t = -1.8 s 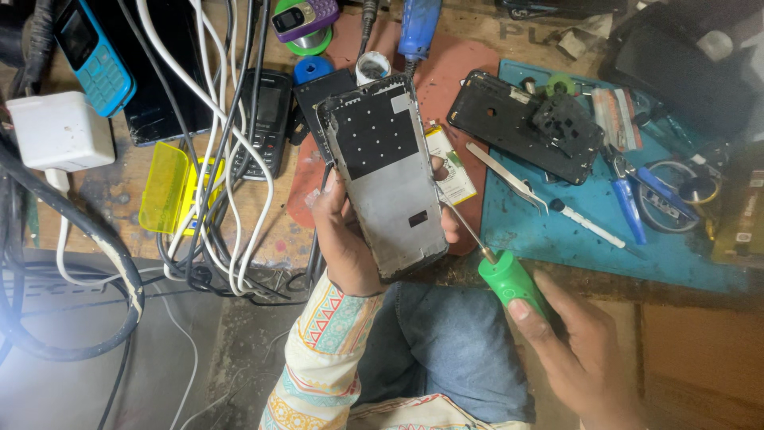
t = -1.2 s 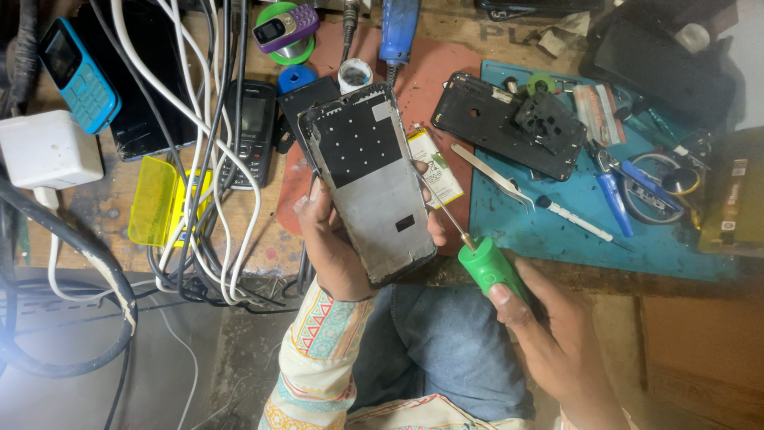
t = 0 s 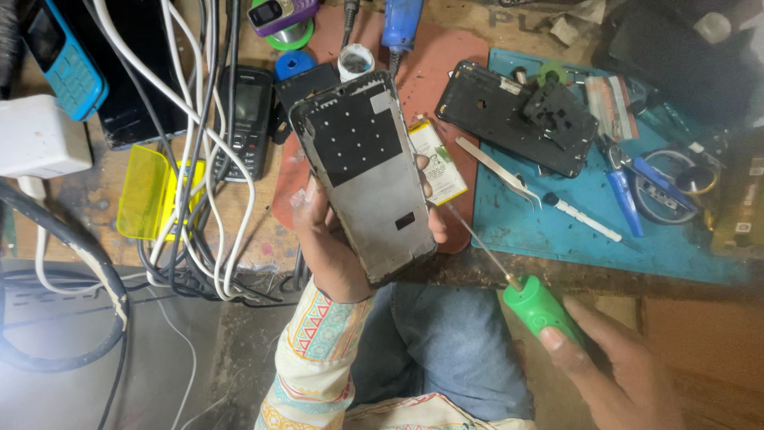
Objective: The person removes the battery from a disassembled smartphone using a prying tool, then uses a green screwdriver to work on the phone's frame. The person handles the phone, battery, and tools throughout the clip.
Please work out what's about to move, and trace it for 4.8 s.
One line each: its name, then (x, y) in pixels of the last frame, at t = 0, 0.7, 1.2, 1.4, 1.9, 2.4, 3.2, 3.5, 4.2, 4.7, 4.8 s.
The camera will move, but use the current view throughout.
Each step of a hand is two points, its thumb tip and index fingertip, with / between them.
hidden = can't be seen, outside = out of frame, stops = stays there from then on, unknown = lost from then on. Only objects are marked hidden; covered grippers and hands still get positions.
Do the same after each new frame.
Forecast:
grey and black smartphone frame: (364, 178) (364, 178) (371, 181) (371, 181) (373, 183) (382, 190) (385, 191) (381, 189) (383, 192) stops
green-handled screwdriver tool: (546, 318) (525, 314) (519, 299) (513, 287) (539, 195) (482, 152) (487, 153) (535, 181) (530, 252) (533, 246) (531, 241)
left hand: (305, 177)/(412, 161) (312, 185)/(400, 144) (316, 185)/(395, 141) (315, 182)/(398, 143) (309, 176)/(399, 142) (321, 180)/(414, 153) (327, 184)/(419, 159) (324, 182)/(398, 138) (330, 182)/(409, 152) stops
right hand: (552, 334)/(557, 297) (528, 330)/(542, 294) (516, 317)/(536, 281) (523, 312)/(527, 272) (498, 195)/(513, 172) (434, 164)/(454, 139) (440, 171)/(456, 140) (533, 165)/(509, 151) (530, 270)/(536, 227) (535, 261)/(539, 219) (533, 257)/(537, 215)

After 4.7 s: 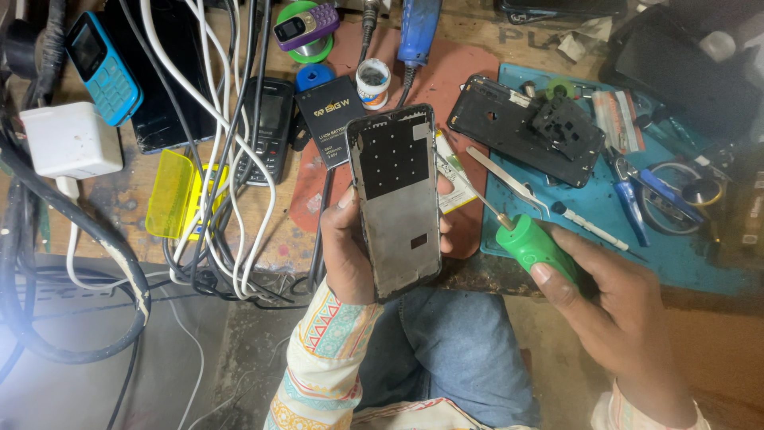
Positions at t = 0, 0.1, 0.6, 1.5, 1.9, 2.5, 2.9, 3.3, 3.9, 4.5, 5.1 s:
grey and black smartphone frame: (395, 201) (395, 201) (393, 202) (392, 203) (396, 204) (391, 207) (393, 208) (396, 215) (408, 230) (410, 228) (414, 219)
green-handled screwdriver tool: (540, 254) (538, 250) (541, 264) (537, 270) (517, 280) (512, 265) (526, 252) (574, 207) (610, 180) (599, 183) (596, 201)
left hand: (344, 189)/(418, 160) (345, 190)/(418, 161) (341, 195)/(419, 164) (343, 199)/(415, 167) (350, 203)/(420, 172) (339, 203)/(410, 163) (344, 202)/(417, 171) (344, 198)/(427, 173) (353, 208)/(439, 169) (350, 202)/(440, 171) (331, 181)/(443, 173)
right hand: (542, 269)/(546, 228) (540, 265)/(545, 225) (542, 280)/(551, 239) (542, 293)/(546, 247) (524, 297)/(526, 260) (518, 274)/(512, 240) (529, 269)/(529, 227) (559, 225)/(582, 172) (599, 218)/(625, 146) (581, 219)/(597, 162) (564, 224)/(574, 195)

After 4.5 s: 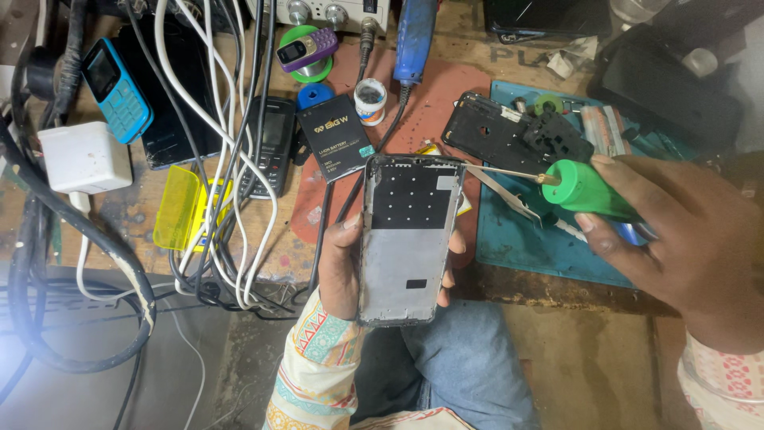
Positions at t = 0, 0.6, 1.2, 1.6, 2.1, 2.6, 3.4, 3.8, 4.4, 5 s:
grey and black smartphone frame: (408, 239) (412, 230) (353, 182) (334, 170) (333, 165) (334, 166) (343, 182) (358, 185) (348, 176) (339, 168)
green-handled screwdriver tool: (590, 193) (589, 211) (535, 314) (547, 300) (539, 297) (540, 298) (561, 283) (533, 262) (555, 321) (534, 318)
left hand: (349, 213)/(436, 183) (331, 194)/(440, 185) (279, 195)/(382, 151) (263, 189)/(380, 146) (262, 194)/(381, 140) (265, 196)/(378, 141) (272, 223)/(372, 154) (281, 209)/(413, 166) (274, 204)/(397, 155) (273, 212)/(378, 152)
right hand: (574, 229)/(587, 174) (558, 234)/(568, 205) (535, 331)/(538, 285) (546, 317)/(555, 281) (535, 318)/(544, 276) (536, 318)/(546, 276) (498, 301)/(527, 276) (470, 283)/(497, 252) (572, 325)/(535, 296) (533, 338)/(549, 299)

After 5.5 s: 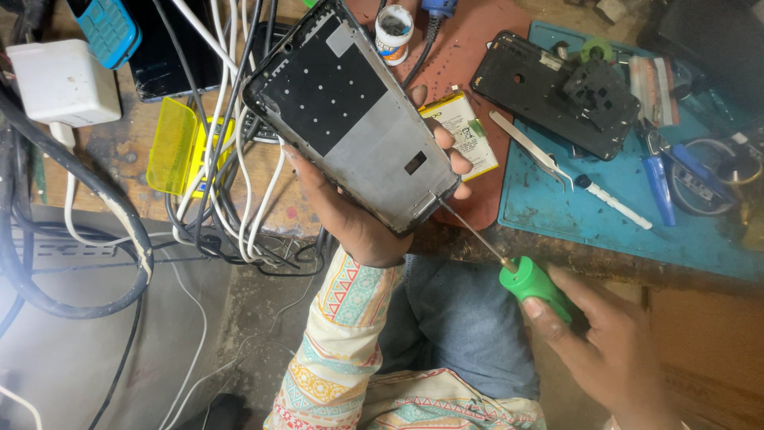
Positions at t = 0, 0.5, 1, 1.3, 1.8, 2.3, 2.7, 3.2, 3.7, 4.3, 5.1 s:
grey and black smartphone frame: (353, 116) (354, 116) (352, 116) (350, 115) (347, 116) (346, 119) (324, 131) (336, 125) (367, 117) (386, 119) (405, 126)
green-handled screwdriver tool: (537, 291) (535, 294) (527, 302) (520, 306) (532, 290) (532, 290) (504, 311) (504, 309) (501, 303) (495, 293) (486, 285)
left hand: (281, 160)/(396, 103) (278, 159)/(399, 103) (276, 161)/(394, 99) (274, 159)/(394, 98) (269, 159)/(398, 93) (270, 163)/(396, 94) (247, 175)/(371, 95) (257, 180)/(386, 96) (283, 168)/(426, 103) (306, 162)/(443, 109) (326, 169)/(466, 120)
right hand: (532, 311)/(547, 270) (529, 315)/(547, 271) (518, 321)/(529, 273) (513, 324)/(525, 278) (527, 311)/(542, 267) (526, 312)/(535, 268) (498, 329)/(503, 281) (497, 326)/(502, 280) (495, 319)/(499, 274) (491, 311)/(492, 271) (485, 304)/(493, 279)

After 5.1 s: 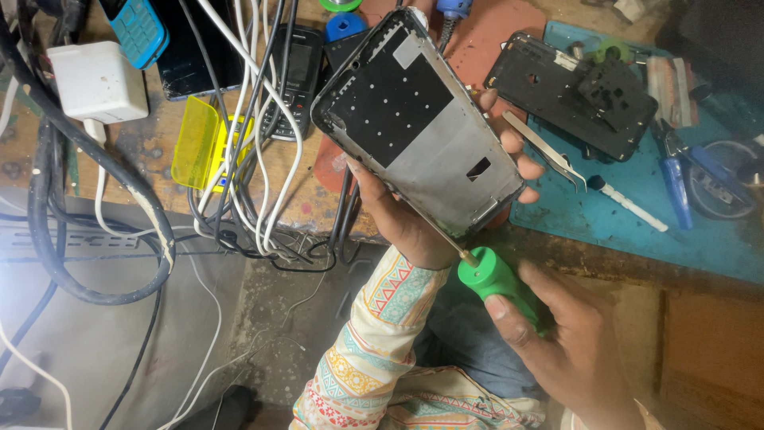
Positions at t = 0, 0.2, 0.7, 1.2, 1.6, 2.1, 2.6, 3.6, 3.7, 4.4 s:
grey and black smartphone frame: (418, 125) (399, 115) (390, 121) (350, 136) (359, 137) (350, 129) (356, 130) (411, 146) (416, 148) (431, 149)
green-handled screwdriver tool: (497, 285) (502, 290) (520, 289) (508, 301) (506, 301) (525, 299) (526, 300) (518, 298) (517, 297) (566, 294)
left hand: (340, 167)/(480, 120) (319, 157)/(457, 107) (305, 143)/(408, 75) (243, 199)/(328, 70) (247, 208)/(321, 85) (224, 191)/(327, 67) (232, 196)/(311, 67) (282, 193)/(434, 125) (287, 191)/(428, 121) (313, 180)/(453, 119)
right hand: (495, 303)/(504, 279) (498, 306)/(505, 271) (520, 306)/(520, 266) (501, 314)/(508, 272) (501, 313)/(509, 269) (516, 314)/(528, 270) (515, 314)/(526, 269) (506, 314)/(517, 264) (506, 314)/(517, 263) (547, 292)/(543, 258)

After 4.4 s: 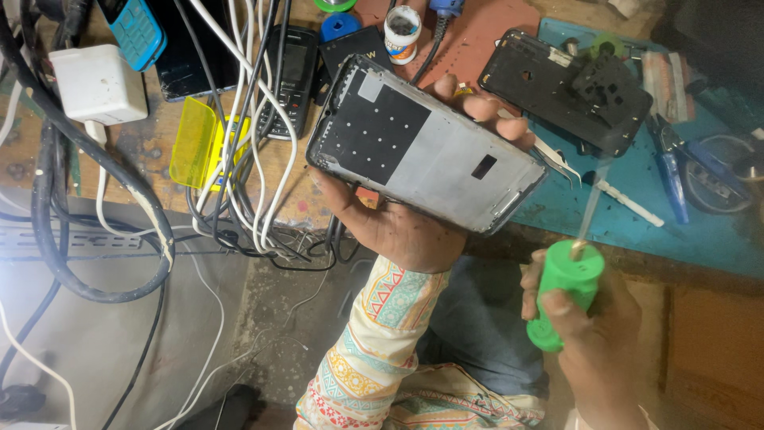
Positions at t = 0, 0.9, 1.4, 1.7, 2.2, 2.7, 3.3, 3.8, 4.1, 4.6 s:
grey and black smartphone frame: (426, 147) (386, 171) (364, 180) (354, 175) (357, 174) (346, 186) (364, 176) (407, 177) (443, 158) (446, 163)
green-handled screwdriver tool: (565, 290) (523, 235) (541, 254) (758, 338) (638, 364) (562, 308) (571, 358) (560, 244) (559, 219) (583, 200)
left hand: (311, 179)/(447, 117) (268, 175)/(327, 103) (256, 190)/(318, 116) (246, 190)/(313, 118) (268, 209)/(332, 125) (242, 205)/(297, 134) (261, 192)/(317, 115) (289, 200)/(357, 125) (315, 174)/(360, 127) (418, 226)/(412, 190)
right hand: (545, 288)/(542, 255) (479, 223)/(504, 212) (510, 239)/(524, 224) (762, 386)/outside outside outside outside (506, 239)/(536, 216) (517, 200)/(552, 187) (525, 193)/(572, 170)

